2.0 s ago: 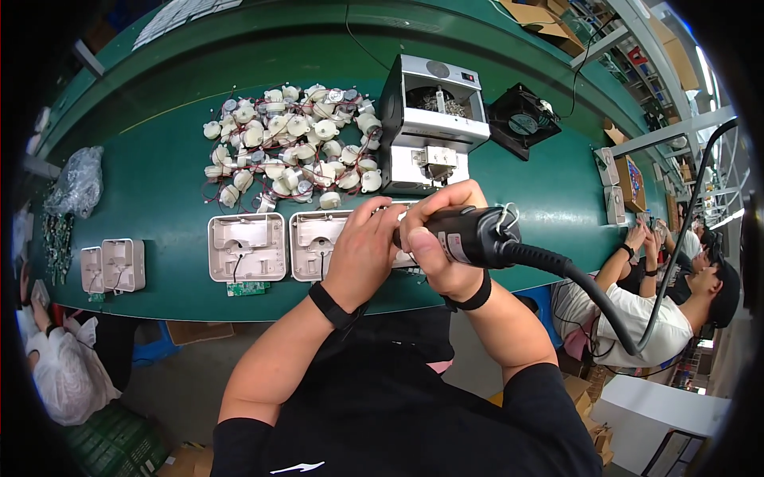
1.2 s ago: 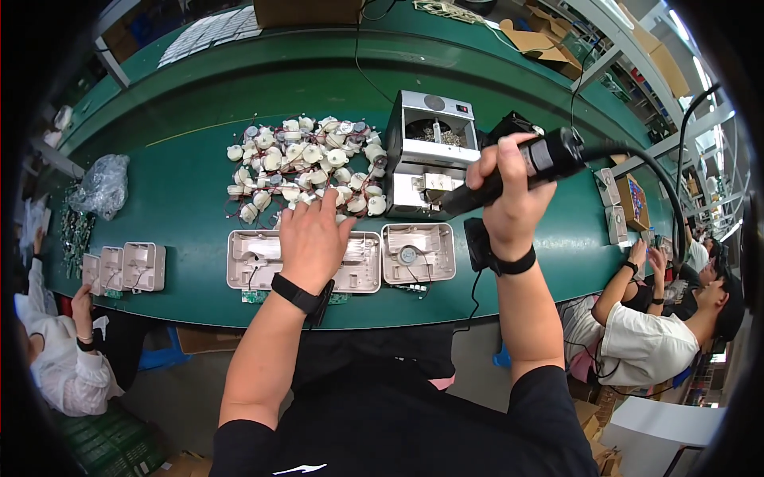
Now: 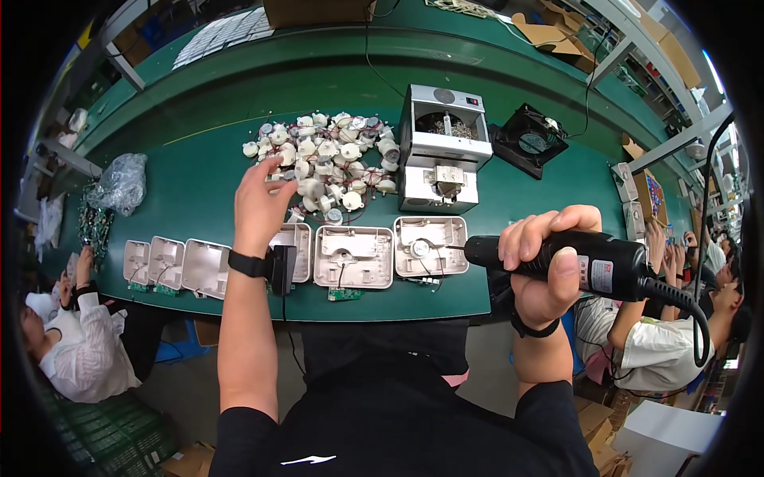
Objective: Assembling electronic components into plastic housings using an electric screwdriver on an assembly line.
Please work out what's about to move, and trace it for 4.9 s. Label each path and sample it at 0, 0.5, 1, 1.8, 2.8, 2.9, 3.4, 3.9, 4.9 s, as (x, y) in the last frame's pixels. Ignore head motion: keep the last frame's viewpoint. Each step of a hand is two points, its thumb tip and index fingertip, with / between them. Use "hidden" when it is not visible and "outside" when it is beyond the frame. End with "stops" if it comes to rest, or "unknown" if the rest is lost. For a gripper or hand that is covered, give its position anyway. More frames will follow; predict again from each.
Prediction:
black electric screwdriver: (563, 260) (564, 277) (566, 290) (537, 284) (492, 247) (487, 244) (474, 234) (539, 178) (448, 253)
white plastic housing: (353, 258) (353, 258) (353, 258) (353, 258) (415, 248) (415, 249) (418, 251) (424, 258) (417, 258)
small white motor with wires: hidden (324, 170) (240, 135) (339, 264) (406, 252) (406, 252) (408, 251) (414, 260) hidden
left hand: (294, 179)/(285, 158) (341, 212)/(327, 192) (225, 142)/(253, 129) (334, 275)/(346, 254) (401, 263)/(407, 243) (401, 263)/(407, 243) (404, 263)/(410, 240) (411, 272)/(414, 250) (398, 292)/(395, 228)
right hand: (560, 258)/(563, 216) (569, 281)/(564, 238) (571, 297)/(566, 250) (531, 297)/(537, 245) (467, 238)/(478, 214) (462, 235)/(473, 213) (442, 228)/(456, 208) (539, 150)/(534, 139) (410, 254)/(428, 227)

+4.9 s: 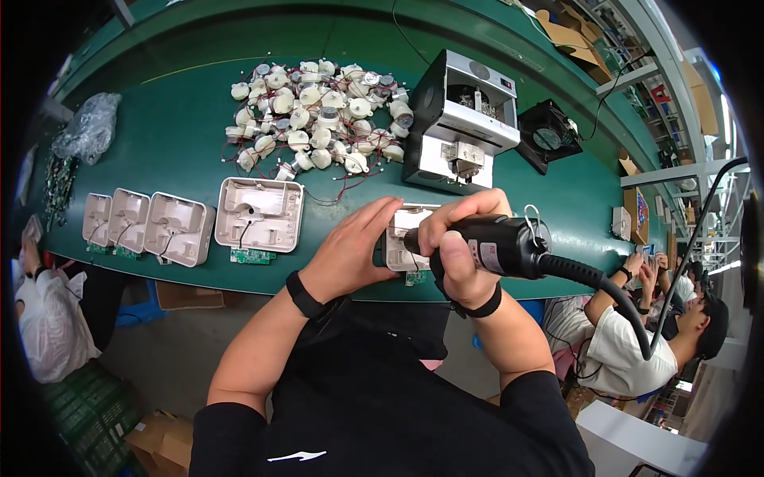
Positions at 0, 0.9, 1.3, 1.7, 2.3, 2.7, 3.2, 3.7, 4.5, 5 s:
black electric screwdriver: (480, 244) (589, 247) (604, 242) (607, 266) (604, 287) (610, 215) (581, 185) (607, 291) (600, 313) (594, 308)
white plastic housing: (420, 237) (441, 232) (463, 229) stops
white plastic housing: (259, 215) (259, 215) (259, 215) (269, 216) (378, 232) stops
small white motor with wires: hidden (409, 231) (438, 226) stops
small white motor with wires: (285, 172) (285, 172) (285, 172) (285, 172) (285, 172) (288, 173) (309, 185) (287, 183) (336, 224) (364, 234)
left hand: (392, 271)/(401, 201) (401, 259)/(418, 193) (408, 253)/(417, 190) (229, 226)/(224, 212) (326, 220)/(319, 209) (290, 188)/(285, 161) (310, 195)/(298, 162) (281, 198)/(293, 169) (320, 213)/(340, 205) (354, 242)/(367, 224)
right hand: (440, 240)/(458, 210) (597, 225)/(595, 227) (611, 219)/(608, 220) (609, 245)/(621, 235) (608, 276)/(619, 251) (620, 195)/(617, 177) (580, 153)/(577, 146) (622, 302)/(613, 249) (613, 336)/(605, 275) (609, 330)/(596, 272)

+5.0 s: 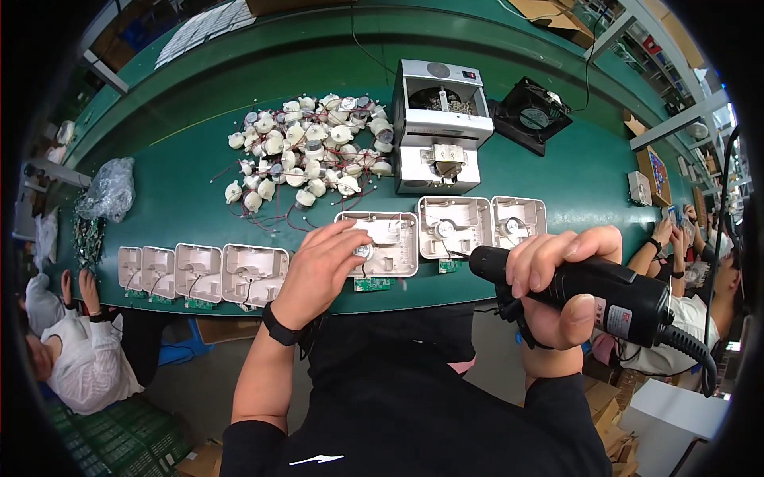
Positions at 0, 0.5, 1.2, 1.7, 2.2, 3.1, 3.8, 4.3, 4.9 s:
black electric screwdriver: (573, 287) (500, 269) (417, 232) (545, 162) (474, 219) (365, 224) (565, 272) (579, 256) (615, 227)
white plastic housing: (518, 222) (518, 222) (518, 222) (518, 222) (518, 222) (518, 222) (518, 222) (601, 231) (616, 222)
white plastic housing: (455, 227) (455, 227) (455, 227) (455, 227) (455, 227) (455, 227) (455, 227) (547, 236) (582, 221)
white plastic housing: (377, 243) (377, 243) (368, 244) (369, 244) (368, 244) (360, 245) (434, 241) (490, 243) (538, 223)
small white motor with wires: (444, 229) (444, 229) (444, 229) (444, 229) (444, 229) (444, 229) (444, 229) (501, 241) (568, 219)
small white motor with wires: (362, 249) (364, 245) (362, 242) (359, 246) (361, 244) hidden (413, 244) (466, 248) (524, 223)
left hand: (355, 258)/(364, 239) (363, 254)/(372, 231) (363, 253)/(366, 226) (370, 254)/(342, 209) (372, 250)/(340, 208) (378, 249)/(343, 205) (392, 280)/(367, 243) (440, 277)/(417, 233) (506, 250)/(488, 205)
right hand: (588, 311)/(576, 246) (480, 288)/(489, 227) (367, 237)/(388, 204) (549, 132)/(540, 120) (482, 202)/(471, 166) (327, 235)/(349, 199) (551, 260)/(556, 258) (567, 257)/(579, 254) (601, 231)/(607, 228)

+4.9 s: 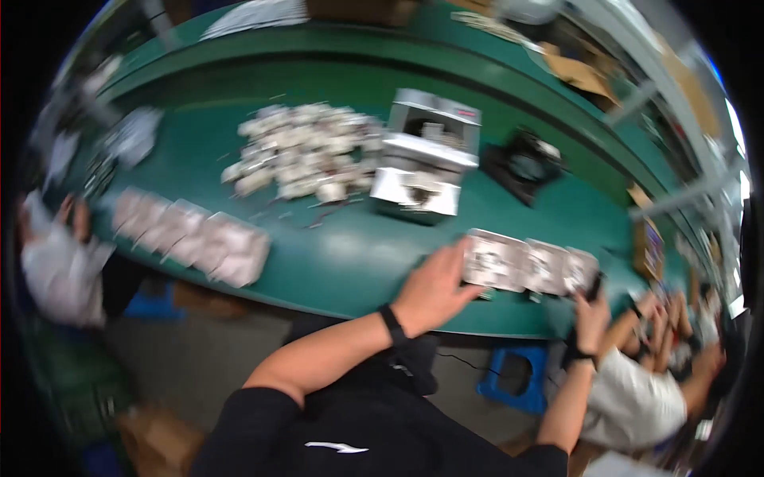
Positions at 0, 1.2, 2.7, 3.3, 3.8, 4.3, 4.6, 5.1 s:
black electric screwdriver: (593, 289) (418, 290) (520, 326) (535, 323) (531, 226) (483, 148) (516, 208) (524, 274)
white plastic housing: (579, 273) (542, 234) stops
white plastic housing: (543, 267) (528, 248) stops
white plastic housing: (493, 260) (442, 228) stops
white plastic housing: (233, 249) (318, 272) (403, 258) stops
white plastic housing: (183, 231) (251, 253) (318, 245) stops
white plastic housing: (149, 219) (197, 231) (259, 237) stops
small white motor with wires: (538, 268) (528, 256) (528, 256) (528, 256) (528, 256) (528, 256) hidden hidden
small white motor with wires: (233, 173) (233, 173) (215, 179) (207, 173) (223, 192) (244, 200) (204, 183) (319, 252)
left hand: (467, 286)/(457, 239) (221, 255)/(218, 243) (215, 185)/(216, 171) (206, 181)/(213, 168) (207, 177)/(234, 172) (225, 184)/(248, 185) (199, 179)/(215, 181) (318, 268)/(326, 246)
right hand: (577, 290)/(585, 288) (399, 275)/(421, 260) (535, 316)/(544, 301) (548, 315)/(560, 292) (529, 198)/(533, 186) (461, 123)/(467, 128) (511, 180)/(513, 168) (548, 270)/(545, 235)

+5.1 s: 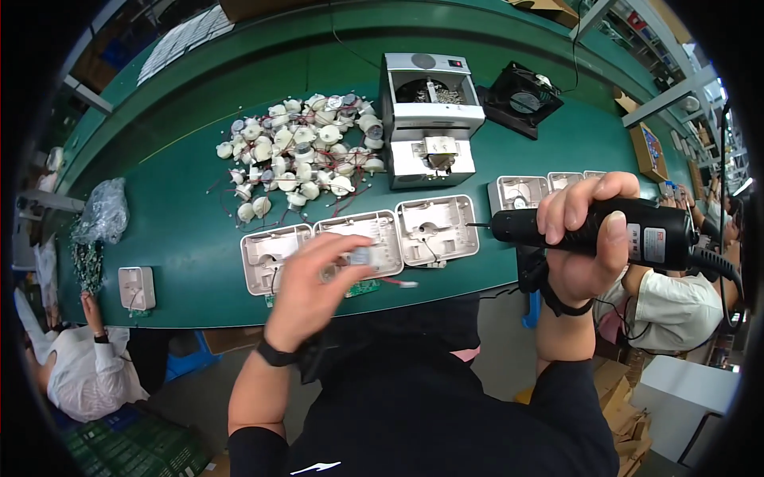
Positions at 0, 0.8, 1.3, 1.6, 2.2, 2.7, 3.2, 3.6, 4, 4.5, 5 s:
black electric screwdriver: (594, 230) (572, 247) (523, 222) (508, 227) (513, 202) (526, 111) (513, 230) (482, 225) (472, 224) (518, 115) (579, 228)
small white motor with wires: (357, 255) (429, 232) stops
left hand: (360, 271)/(361, 246) (427, 246)/(425, 225) (427, 245)/(427, 229) (426, 244)/(427, 229) (427, 244)/(427, 229) (424, 271)/(411, 215) stops
right hand: (619, 225)/(602, 187) (562, 245)/(560, 212) (494, 214)/(506, 191) (464, 219)/(483, 197) (487, 188)/(495, 172) (499, 84)/(499, 77) (492, 224)/(497, 193) (449, 220)/(462, 194) (444, 222)/(459, 195) (515, 85)/(513, 76) (606, 220)/(593, 176)

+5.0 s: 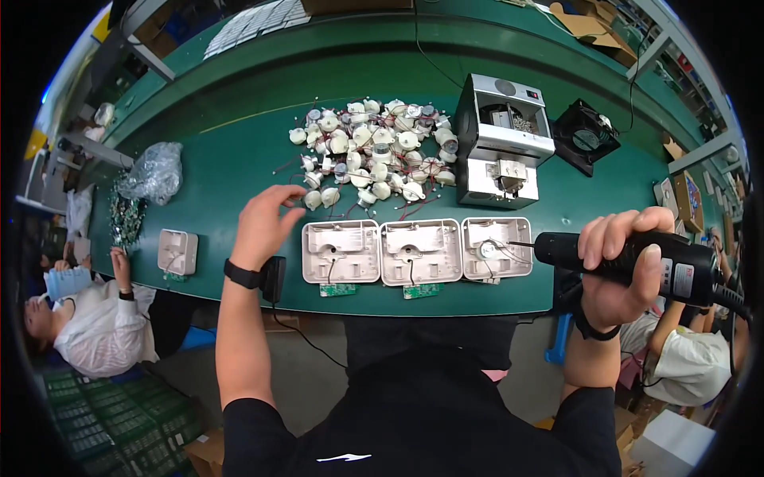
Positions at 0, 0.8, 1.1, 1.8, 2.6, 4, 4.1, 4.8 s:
black electric screwdriver: (629, 258) (603, 280) (534, 256) (553, 280) (552, 267) (467, 248) (477, 246) (565, 228)
white plastic housing: (421, 252) (421, 252) (421, 252) (421, 252) (421, 252) (421, 252) (421, 252) (490, 250)
small white motor with wires: (313, 199) (228, 187) (231, 232) (378, 293) (400, 249) hidden hidden (475, 249)
left hand: (297, 205)/(294, 193) (222, 187)/(232, 172) (217, 229)/(230, 205) (374, 301)/(385, 270) (396, 267)/(410, 247) (408, 257)/(411, 240) (414, 259)/(417, 240) (472, 293)/(472, 270)
right hand: (651, 253)/(644, 216) (604, 284)/(602, 234) (504, 256)/(512, 217) (535, 290)/(547, 237) (529, 271)/(532, 229) (421, 246)/(440, 217) (430, 249)/(448, 220) (524, 231)/(536, 208)

